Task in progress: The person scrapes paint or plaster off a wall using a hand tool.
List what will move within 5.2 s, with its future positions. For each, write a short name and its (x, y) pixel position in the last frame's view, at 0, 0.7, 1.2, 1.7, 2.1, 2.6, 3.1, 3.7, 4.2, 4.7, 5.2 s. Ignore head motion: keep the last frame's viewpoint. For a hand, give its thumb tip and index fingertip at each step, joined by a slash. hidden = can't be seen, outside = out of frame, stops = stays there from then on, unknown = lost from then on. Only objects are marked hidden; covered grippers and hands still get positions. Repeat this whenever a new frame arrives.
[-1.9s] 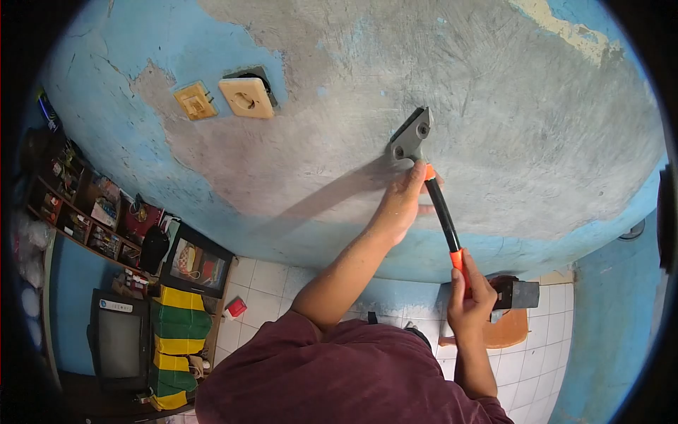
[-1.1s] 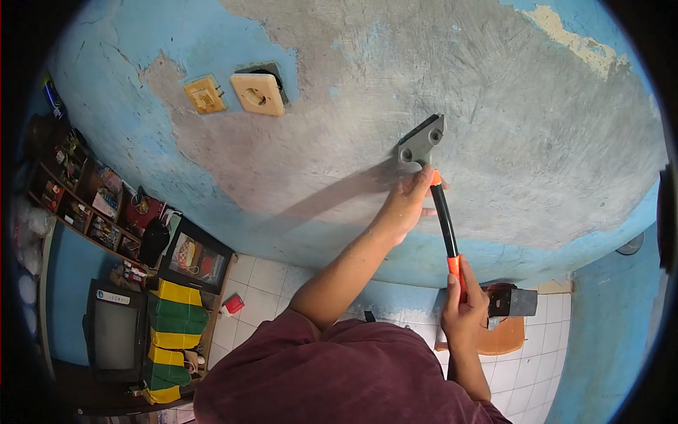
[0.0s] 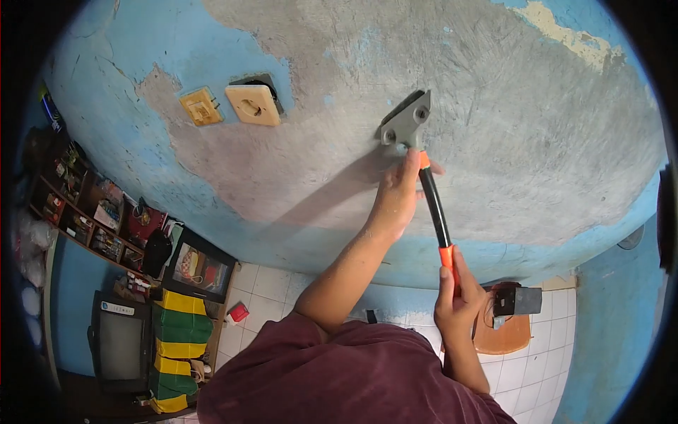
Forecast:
scraper with black and orange handle: (429, 185) (436, 189) (436, 191) (441, 209) (442, 210) (429, 212) stops
left hand: (413, 151)/(435, 170) (421, 158)/(435, 168) (421, 160)/(436, 173) (429, 169)/(443, 185) (431, 168)/(445, 185) (425, 172)/(435, 188) (423, 176)/(434, 193) stops
right hand: (447, 271)/(456, 250) (458, 272)/(465, 251) (453, 272)/(464, 251) (457, 276)/(447, 256) (458, 273)/(445, 257) (433, 277)/(426, 261) (428, 280)/(422, 267) (422, 280)/(417, 265) (427, 280)/(419, 267) stops

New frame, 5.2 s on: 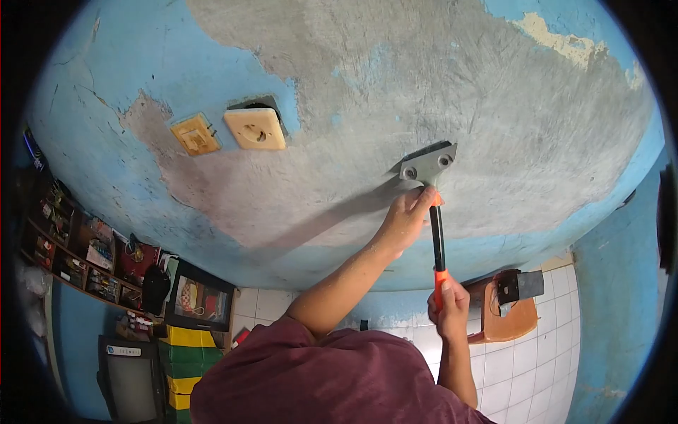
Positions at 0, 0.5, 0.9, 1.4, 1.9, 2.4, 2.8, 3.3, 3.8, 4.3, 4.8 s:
scraper with black and orange handle: (436, 220) (436, 202) (436, 221) (436, 221) (438, 223) (437, 213) (436, 202) (436, 191) (435, 189) (437, 196) (438, 198)
left hand: (432, 188)/(440, 204) (428, 169)/(439, 189) (431, 189)/(439, 204) (432, 188)/(438, 203) (433, 188)/(440, 205) (431, 176)/(439, 193) (427, 161)/(438, 180) (424, 150)/(439, 171) stops
right hand: (447, 280)/(433, 273) (451, 270)/(437, 261) (446, 282)/(435, 272) (447, 279)/(433, 271) (451, 279)/(436, 271) (450, 273)/(435, 264) (447, 271)/(430, 261) (448, 267)/(431, 256) (445, 269)/(431, 256) (448, 272)/(434, 261) (449, 272)/(436, 261)

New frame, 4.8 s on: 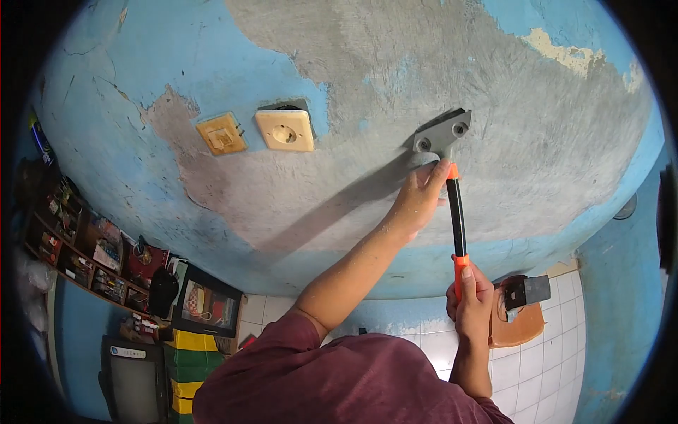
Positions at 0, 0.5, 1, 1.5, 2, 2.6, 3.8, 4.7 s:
scraper with black and orange handle: (456, 198) (459, 197) (419, 191) (387, 193) (366, 196) (367, 203) (365, 201) (369, 175)
left hand: (445, 157)/(457, 174) (445, 159)/(456, 172) (402, 155)/(414, 164) (364, 156)/(387, 166) (347, 159)/(370, 175) (351, 163)/(370, 183) (352, 160)/(371, 176) (344, 128)/(373, 147)
right hand: (467, 267)/(453, 258) (474, 264)/(460, 255) (446, 255)/(430, 244) (412, 260)/(399, 251) (381, 267)/(371, 257) (376, 272)/(368, 262) (375, 271)/(366, 261) (383, 256)/(377, 242)

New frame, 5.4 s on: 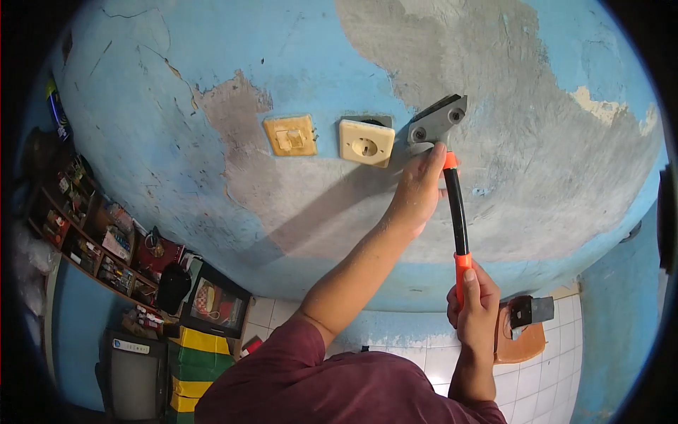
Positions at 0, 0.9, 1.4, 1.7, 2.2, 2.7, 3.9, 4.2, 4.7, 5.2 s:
scraper with black and orange handle: (453, 191) (453, 188) (449, 156) (446, 141) (445, 125) (446, 126) (424, 127) (432, 130) (431, 137) (426, 136)
left hand: (441, 143)/(454, 160) (437, 143)/(449, 156) (426, 106)/(444, 124) (412, 89)/(437, 108) (406, 68)/(435, 90) (407, 69)/(431, 90) (389, 66)/(413, 88) (400, 70)/(418, 92) (402, 77)/(421, 99) (308, 78)/(294, 68)
right hand: (472, 266)/(459, 254) (475, 261)/(459, 250) (476, 234)/(461, 223) (480, 221)/(463, 211) (490, 203)/(476, 195) (493, 208)/(478, 203) (470, 210)/(453, 206) (474, 227)/(458, 211) (464, 231)/(469, 198) (455, 229)/(463, 197)

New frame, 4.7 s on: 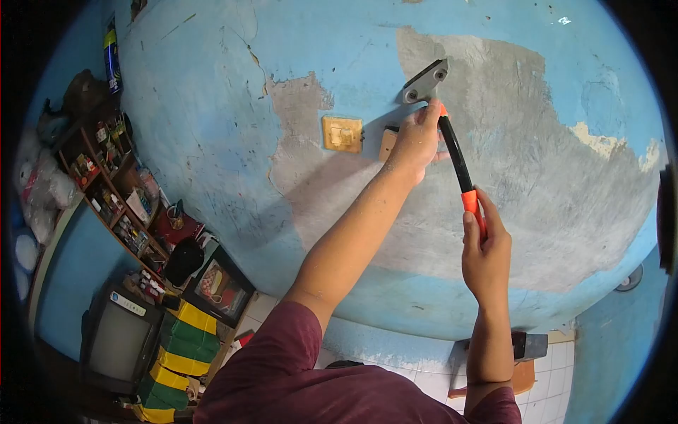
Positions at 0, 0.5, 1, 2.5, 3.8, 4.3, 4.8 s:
scraper with black and orange handle: (452, 145) (449, 144) (447, 146) (438, 136) (435, 136) (437, 131) (435, 137)
left hand: (437, 101)/(448, 120) (370, 90)/(361, 80) (373, 95)/(357, 63) (366, 87)/(351, 51) (358, 89)/(353, 58) stops
right hand: (471, 214)/(476, 193) (464, 214)/(472, 191) (461, 215)/(471, 194) (450, 206)/(462, 188) (450, 206)/(461, 190) (449, 201)/(464, 187) (447, 201)/(458, 184)

